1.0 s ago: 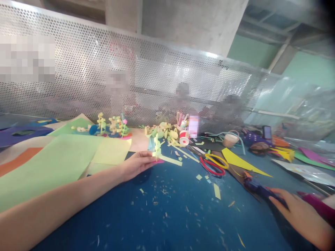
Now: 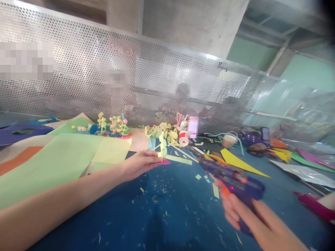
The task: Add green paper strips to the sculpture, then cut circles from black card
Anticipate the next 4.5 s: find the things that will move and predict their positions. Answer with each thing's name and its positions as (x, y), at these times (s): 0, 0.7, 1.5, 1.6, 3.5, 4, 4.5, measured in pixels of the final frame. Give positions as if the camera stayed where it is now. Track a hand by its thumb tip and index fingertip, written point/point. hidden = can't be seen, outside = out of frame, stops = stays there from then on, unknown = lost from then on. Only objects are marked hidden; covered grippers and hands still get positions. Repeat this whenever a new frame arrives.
dark blue hot glue gun: hidden (191, 171) (189, 168) (189, 169) hidden (257, 203) (257, 203)
left hand: (162, 160)/(162, 157) (163, 163)/(165, 161) (165, 164)/(165, 161) (164, 164)/(164, 161) (162, 158)/(162, 154) (164, 158)/(164, 150) (158, 152)/(159, 152)

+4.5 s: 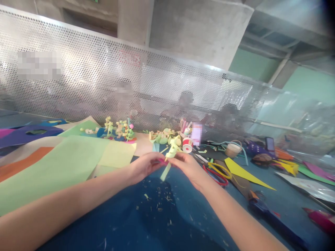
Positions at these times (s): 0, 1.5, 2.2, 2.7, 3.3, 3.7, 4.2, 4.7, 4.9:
green paper spiral sculpture on pink base: (172, 151) (167, 158) (163, 170) (171, 173) (172, 163) (169, 162) (168, 163) (163, 164) (168, 167)
left hand: (165, 158)/(165, 159) (163, 161)/(164, 158) (166, 164)/(166, 165) (164, 171)/(166, 161) (168, 163)/(165, 162) (167, 166)/(165, 166) (163, 168)/(165, 168) (163, 170)/(164, 158) (164, 172)/(165, 159)
right hand: (168, 159)/(164, 157) (172, 173)/(171, 175) (163, 168)/(162, 172) (169, 171)/(170, 171) (175, 164)/(172, 161) (172, 167)/(172, 166) (171, 172)/(167, 165) (176, 163)/(171, 161) (174, 165)/(171, 167)

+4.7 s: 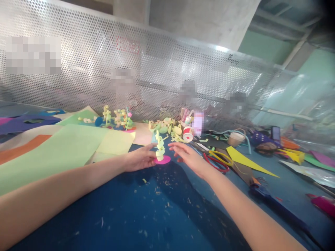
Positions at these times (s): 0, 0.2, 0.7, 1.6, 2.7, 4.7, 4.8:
green paper spiral sculpture on pink base: (161, 150) (165, 152) (175, 151) (163, 145) (155, 135) (152, 154) (151, 156)
scissors with red and yellow handles: (214, 156) (214, 156) (214, 156) (214, 156) (207, 143) hidden hidden
left hand: (160, 155)/(162, 144) (161, 157)/(163, 145) (158, 149)/(168, 151) (158, 153)/(160, 146) (152, 139)/(153, 136) (142, 157)/(146, 156) (142, 158)/(146, 157)
right hand: (174, 148)/(169, 146) (171, 150)/(169, 153) (170, 155)/(169, 155) (177, 146)/(176, 149) (198, 143)/(200, 151) unknown

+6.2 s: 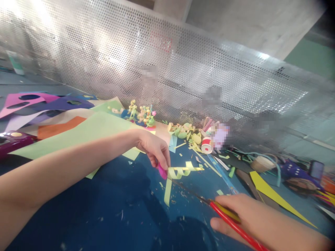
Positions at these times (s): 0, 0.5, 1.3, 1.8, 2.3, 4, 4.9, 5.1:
green paper spiral sculpture on pink base: (177, 172) (178, 172) (179, 176) (180, 178) (180, 178) (183, 157) (182, 150) (182, 148)
scissors with red and yellow handles: (213, 204) (216, 205) (218, 211) hidden (220, 214) (244, 190) (263, 178) (263, 178)
left hand: (167, 171)/(171, 172) (167, 171)/(170, 172) (168, 172)/(172, 173) (167, 176)/(172, 177) (169, 176)/(173, 177) (176, 160)/(179, 159) unknown
right hand: (209, 219)/(221, 222) (213, 225)/(232, 231) (215, 232)/(238, 236) (218, 232)/(242, 234) (216, 236)/(236, 234) (235, 193)/(250, 201) (208, 161)/(207, 159) (188, 159)/(187, 155)

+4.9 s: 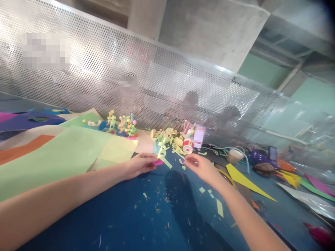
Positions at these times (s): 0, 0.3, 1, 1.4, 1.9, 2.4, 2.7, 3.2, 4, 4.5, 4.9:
green paper spiral sculpture on pink base: (163, 157) (163, 155) (164, 156) (164, 156) (163, 155) (161, 154) (157, 159) (163, 159) (164, 168) stops
right hand: (188, 164)/(187, 162) (169, 165)/(168, 161) (167, 168)/(169, 169) (168, 169)/(168, 170) (168, 172)/(168, 172) (202, 160)/(200, 154) (190, 164)/(188, 160) (172, 176)/(165, 169) (195, 167)/(192, 166) (187, 166)/(184, 164) (187, 162)/(183, 163)

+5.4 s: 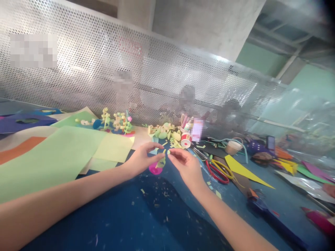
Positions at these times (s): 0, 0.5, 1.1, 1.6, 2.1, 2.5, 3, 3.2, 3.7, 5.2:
green paper spiral sculpture on pink base: (159, 163) (162, 163) (167, 167) (168, 169) (164, 164) (165, 166) stops
dark blue hot glue gun: (266, 212) (266, 212) (266, 212) (266, 212) (266, 212) (276, 219) (277, 191) (233, 180) (199, 171) (195, 169)
small light green paper piece: (169, 152) (166, 151) (167, 149) (168, 151) (177, 169) stops
left hand: (164, 155)/(164, 150) (165, 153)/(165, 151) (165, 151)/(167, 152) (165, 153)/(167, 153) (164, 153)/(163, 153) (166, 157)/(165, 155) (168, 160)/(167, 156) (167, 159)/(166, 157) (166, 155)/(165, 155) (166, 154)/(165, 154)
right hand: (169, 156)/(169, 152) (167, 155)/(168, 151) (170, 155)/(169, 149) (171, 154)/(170, 150) (181, 168)/(180, 167) (253, 190)/(251, 187) (268, 195)/(267, 193) (228, 188)/(224, 191) (190, 177)/(185, 177) (187, 174)/(184, 171)

